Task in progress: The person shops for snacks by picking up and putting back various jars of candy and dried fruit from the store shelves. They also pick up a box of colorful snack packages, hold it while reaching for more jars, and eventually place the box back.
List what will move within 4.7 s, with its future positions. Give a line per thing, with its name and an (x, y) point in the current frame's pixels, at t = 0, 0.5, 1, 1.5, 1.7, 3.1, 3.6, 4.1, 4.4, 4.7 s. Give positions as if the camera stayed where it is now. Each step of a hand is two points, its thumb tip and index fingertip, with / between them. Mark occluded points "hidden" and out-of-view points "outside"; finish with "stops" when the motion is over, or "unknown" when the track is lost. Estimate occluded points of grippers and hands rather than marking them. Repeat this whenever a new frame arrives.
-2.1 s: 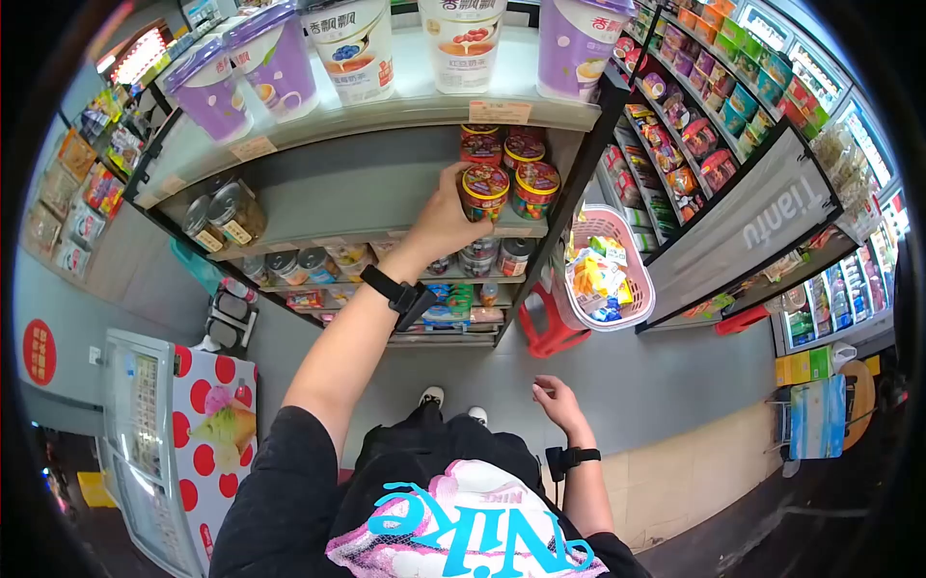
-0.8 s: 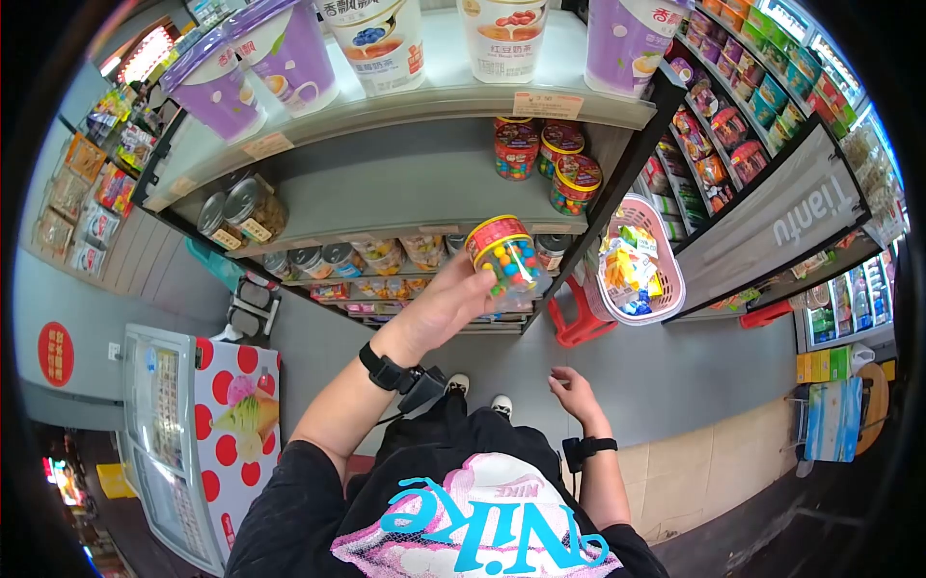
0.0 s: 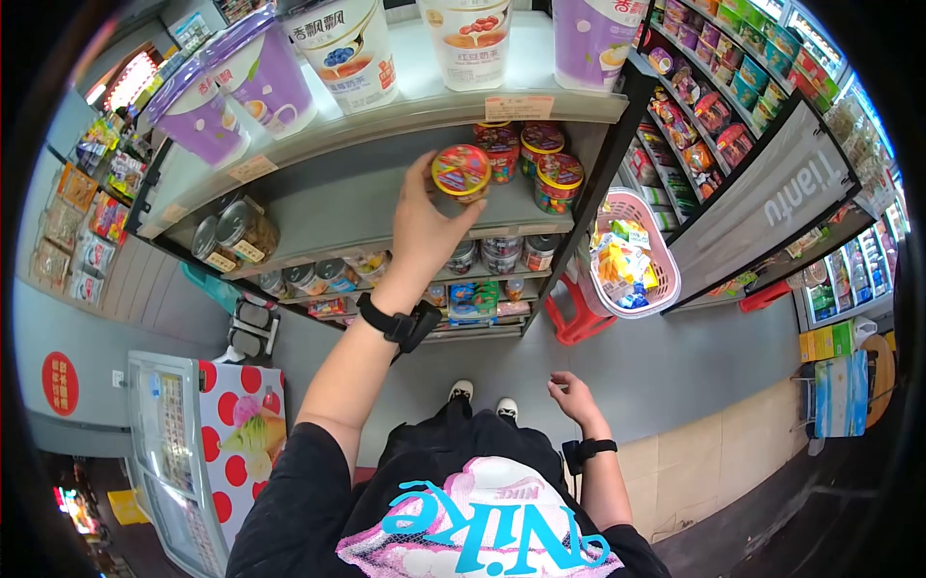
colorful candy tub with yellow-rimmed lid: (460, 178) (507, 189) stops
clear dried fruit jar with green-yellow label: hidden hidden hidden (369, 265) (369, 265) (369, 265) (369, 265) (366, 267) (413, 340) (418, 343)
left hand: (485, 206)/(438, 152) (525, 215)/(481, 164) (510, 226)/(467, 171) (267, 245)/(235, 218) (251, 252)/(221, 226) (255, 258)/(221, 236) (371, 281)/(331, 254) (381, 283)/(340, 254) (412, 373)/(388, 308) (417, 383)/(396, 312)
right hand: (549, 384)/(554, 374) (549, 391)/(555, 381) (547, 389)/(551, 378) (550, 387)/(554, 377) (544, 385)/(549, 375) (539, 391)/(545, 381) (535, 388)/(543, 378) (537, 390)/(545, 379) (469, 374)/(479, 338) (409, 375)/(423, 317)

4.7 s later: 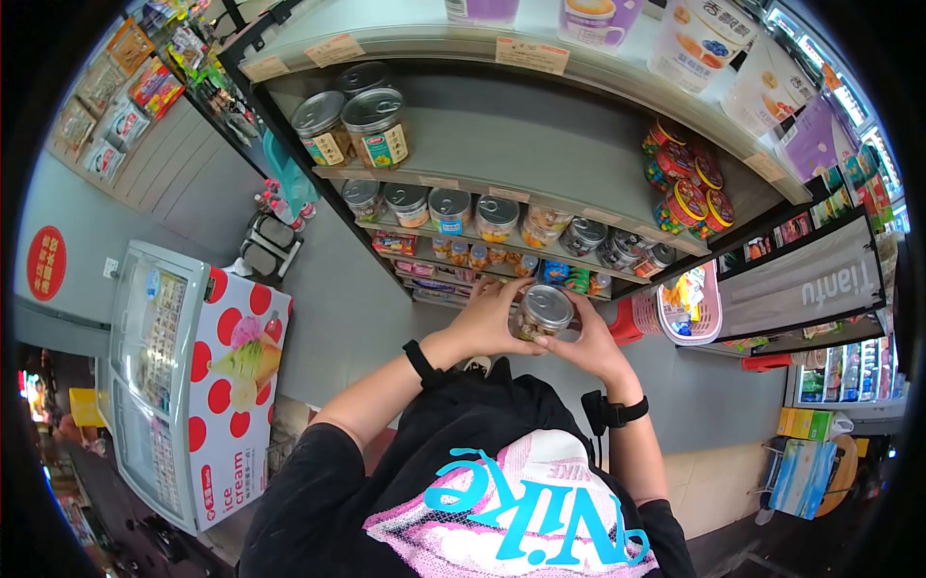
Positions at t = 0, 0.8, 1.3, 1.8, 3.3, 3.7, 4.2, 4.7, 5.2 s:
clear dried fruit jar with green-yellow label: (543, 314) (583, 351) (581, 358) (549, 354) (550, 353) (552, 347) (553, 348) (549, 350) (550, 355)
clear dried fruit jar with orange-yellow label: (496, 217) (500, 217) (494, 236) (515, 295) (537, 253) (482, 122) (480, 133) stops
left hand: (537, 355)/(531, 275) (506, 232)/(487, 187) (497, 252)/(481, 206) (518, 268)/(513, 252) (526, 274)/(546, 200) (500, 143)/(469, 86) (492, 167)/(477, 94) (516, 247)/(529, 228) (554, 246)/(531, 201)
right hand: (539, 345)/(559, 289) (599, 340)/(591, 331) (599, 342)/(588, 336) (547, 360)/(564, 313) (549, 356)/(558, 314) (549, 354)/(561, 310) (551, 354)/(563, 312) (546, 354)/(561, 313) (547, 361)/(561, 319)

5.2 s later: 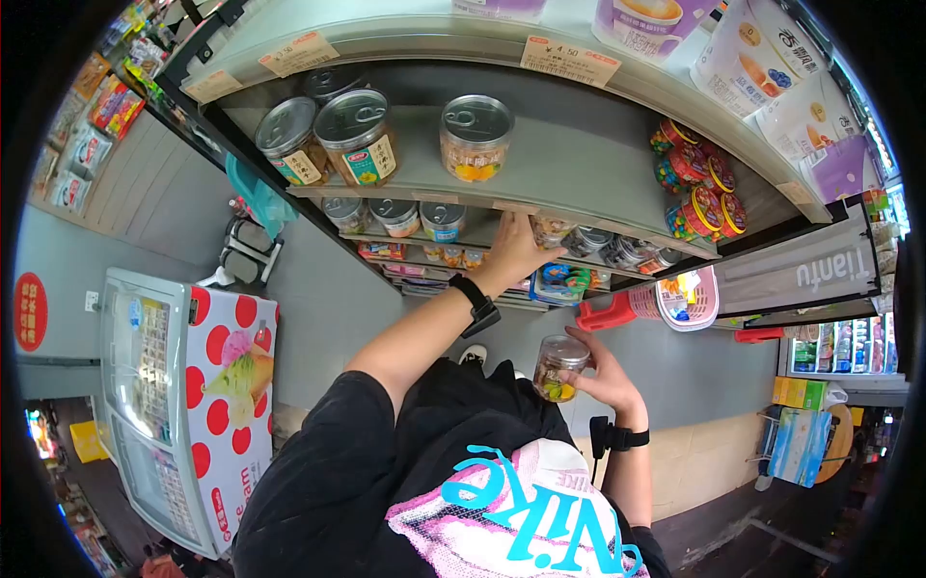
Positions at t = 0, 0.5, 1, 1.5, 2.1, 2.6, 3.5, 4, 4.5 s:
clear dried fruit jar with green-yellow label: (560, 367) (563, 372) (560, 369) (559, 366) (579, 356) (574, 233) (534, 182) (576, 159) (561, 161)
clear dried fruit jar with green and orange label: (551, 230) (545, 227) (545, 224) (548, 226) (548, 238) (474, 289) (458, 300) stops
left hand: (559, 251)/(532, 203) (548, 246)/(527, 202) (553, 240)/(532, 199) (559, 240)/(535, 199) (544, 266)/(528, 205) (485, 330)/(446, 264) (470, 339)/(432, 278) stops
right hand: (559, 377)/(569, 330) (563, 380)/(573, 334) (559, 377)/(569, 330) (557, 376)/(566, 329) (580, 370)/(591, 314) (584, 269)/(609, 179) (536, 197)/(558, 130) (567, 176)/(603, 131) (558, 175)/(595, 122)

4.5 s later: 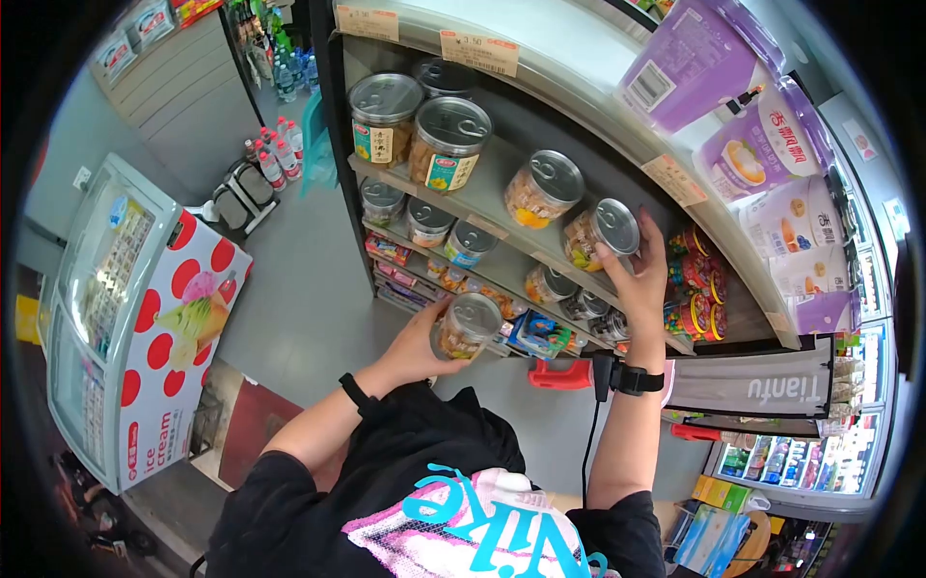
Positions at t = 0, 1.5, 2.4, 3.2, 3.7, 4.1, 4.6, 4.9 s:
clear dried fruit jar with green and orange label: (467, 327) (529, 380) (528, 369) (518, 370) (530, 366) (531, 359) stops
left hand: (463, 364)/(446, 297) (517, 391)/(518, 341) (505, 400)/(513, 320) (513, 405)/(543, 327) (499, 393)/(523, 317) (505, 396)/(517, 318) (504, 388)/(510, 331) (513, 367)/(523, 346)
right hand: (599, 248)/(641, 215) (565, 355)/(538, 353) (540, 396)/(548, 343) (517, 403)/(533, 343) (532, 399)/(553, 342) (543, 379)/(562, 328) (576, 361)/(564, 330) (576, 360)/(564, 330)

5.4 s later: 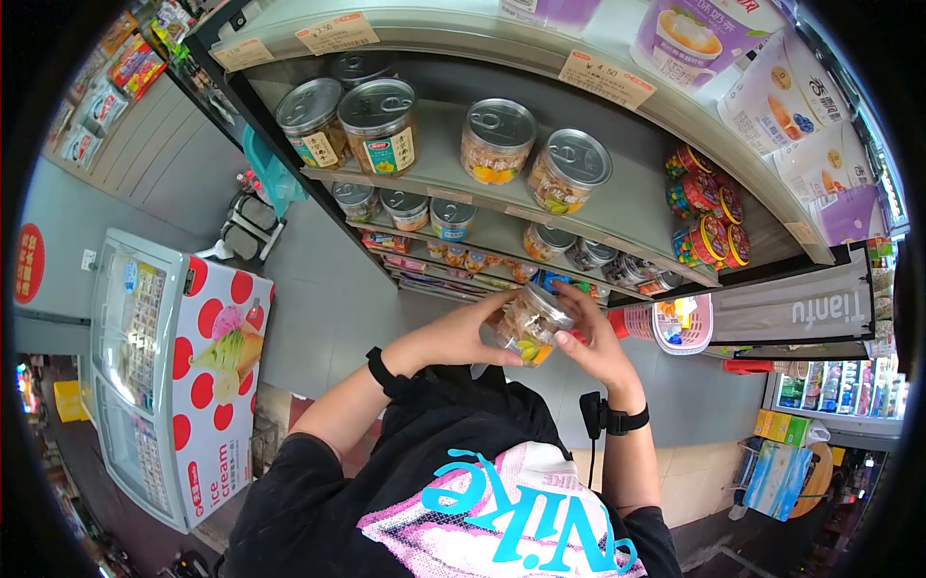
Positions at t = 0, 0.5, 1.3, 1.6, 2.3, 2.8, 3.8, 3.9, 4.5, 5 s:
clear dried fruit jar with green-yellow label: (567, 171) (567, 171) (567, 171) (580, 168) (545, 110) stops
clear dried fruit jar with orange-yellow label: (498, 142) (498, 142) (459, 136) stops
clear dried fruit jar with green and orange label: (531, 324) (563, 319) (620, 268) (622, 255) (566, 181) (553, 160) (543, 167) stops
clear dried fruit jar with orange-yellow label: (548, 241) (548, 241) (548, 241) (548, 241) (548, 241) (548, 241) (548, 241) (548, 241) (551, 242) (538, 300)
left hand: (515, 366)/(516, 291) (519, 279)/(511, 202) (486, 159)/(496, 91) (567, 209)/(607, 142) (453, 194)/(458, 151) (429, 262)/(431, 234) (441, 267)/(437, 230) (443, 254)/(437, 212) (554, 257)/(547, 220) (541, 323)/(533, 255)
right hand: (553, 337)/(559, 282) (571, 335)/(594, 272) (623, 297)/(672, 223) (619, 284)/(670, 215) (555, 207)/(611, 142) (542, 181)/(593, 123) (556, 207)/(603, 153) (574, 218)/(606, 172) (589, 325)/(583, 331) (547, 347)/(582, 293)

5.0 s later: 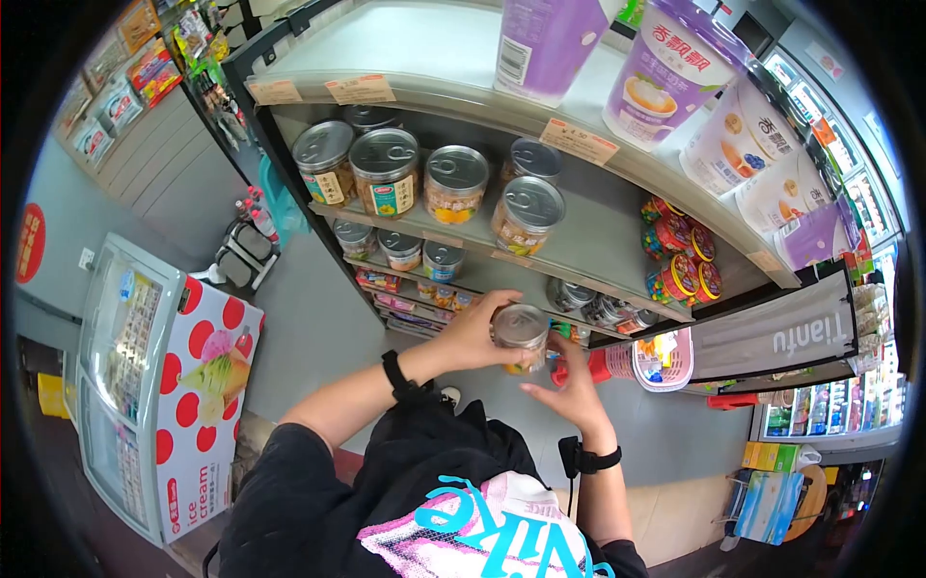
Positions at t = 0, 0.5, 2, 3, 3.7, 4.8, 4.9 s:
clear dried fruit jar with green and orange label: (527, 215) (527, 215) (527, 215) (527, 215) (546, 210) (523, 213) (523, 213)
clear dried fruit jar with orange-yellow label: (519, 337) (498, 331) (457, 207) (460, 196) stops
left hand: (522, 358)/(516, 295) (447, 274)/(445, 223) (461, 247)/(454, 158) (452, 219)/(470, 159) (560, 241)/(567, 175) (414, 162)/(388, 123) (412, 153)/(382, 116)
right hand: (528, 380)/(561, 330) (490, 371)/(503, 315) (500, 367)/(512, 316) (529, 372)/(533, 342) (530, 376)/(531, 354) (540, 373)/(539, 355) (538, 373)/(537, 355)

